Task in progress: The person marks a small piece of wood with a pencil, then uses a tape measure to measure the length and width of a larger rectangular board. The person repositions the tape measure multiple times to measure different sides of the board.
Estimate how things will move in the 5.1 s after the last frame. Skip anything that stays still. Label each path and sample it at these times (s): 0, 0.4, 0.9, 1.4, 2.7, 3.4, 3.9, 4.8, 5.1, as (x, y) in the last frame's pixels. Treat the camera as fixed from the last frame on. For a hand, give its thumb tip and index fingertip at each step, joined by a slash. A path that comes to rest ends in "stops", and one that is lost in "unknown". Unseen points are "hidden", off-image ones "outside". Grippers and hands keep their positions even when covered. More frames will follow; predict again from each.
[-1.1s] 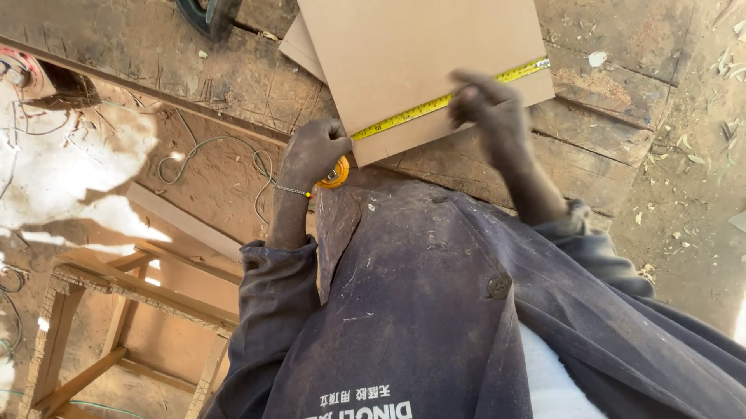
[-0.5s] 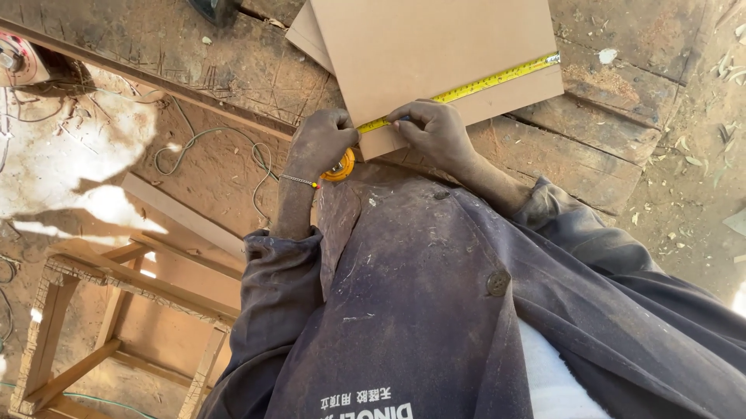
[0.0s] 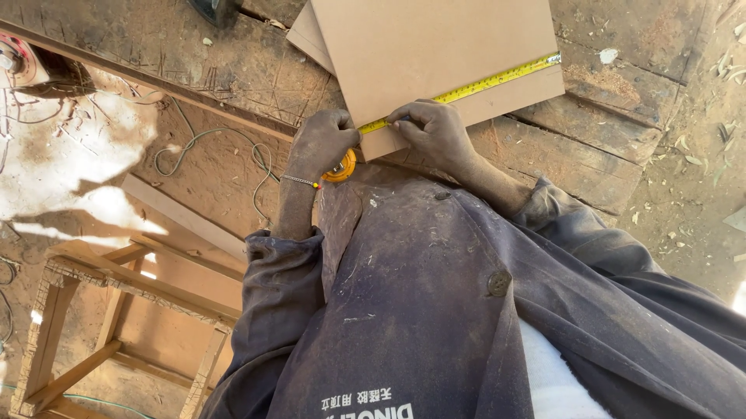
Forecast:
yellow tape measure: (340, 166) (340, 167) (346, 168) (380, 132) (284, 77) (283, 76) (283, 75) (286, 63) (241, 34)
large rectangular tan board: (438, 44) (438, 44) (438, 44) (438, 44) (438, 44) (438, 44) (438, 44) (438, 44) (444, 15)
short blue pencil: (402, 119) (403, 119) (435, 108) (529, 52) outside outside outside hidden hidden
left hand: (357, 138)/(351, 146) (356, 139)/(350, 146) (357, 139)/(356, 150) (387, 93)/(388, 103) (266, 34)/(266, 50) (265, 33)/(263, 49) (264, 35)/(259, 49) (268, 15)/(270, 32) outside
right hand: (399, 123)/(390, 117) (398, 125)/(389, 119) (427, 116)/(420, 108) (512, 47)/(509, 42) outside outside outside outside outside

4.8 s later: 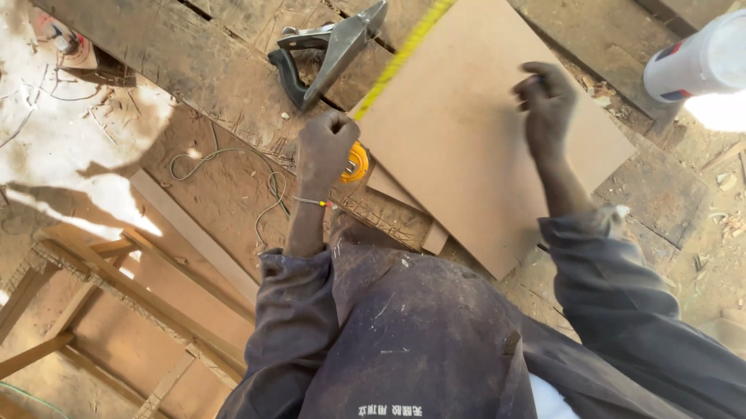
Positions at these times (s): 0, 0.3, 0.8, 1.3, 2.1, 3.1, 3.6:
yellow tape measure: (353, 163) (321, 129) (294, 68) (269, 12) stops
large rectangular tan board: (492, 130) (486, 132) (483, 124) (481, 126) (504, 182) (468, 183) (435, 185)
left hand: (352, 127)/(350, 141) (309, 76)/(319, 97) outside/(282, 14) (333, 80)/(326, 54) (419, 280)/(404, 301) (361, 281)/(361, 264) (324, 210)/(314, 188)
right hand: (529, 84)/(522, 69) (588, 101)/(592, 88) (580, 106)/(587, 111) (587, 128)/(587, 136) (602, 219)/(605, 250) (555, 272)/(571, 268) (441, 325)/(439, 318)

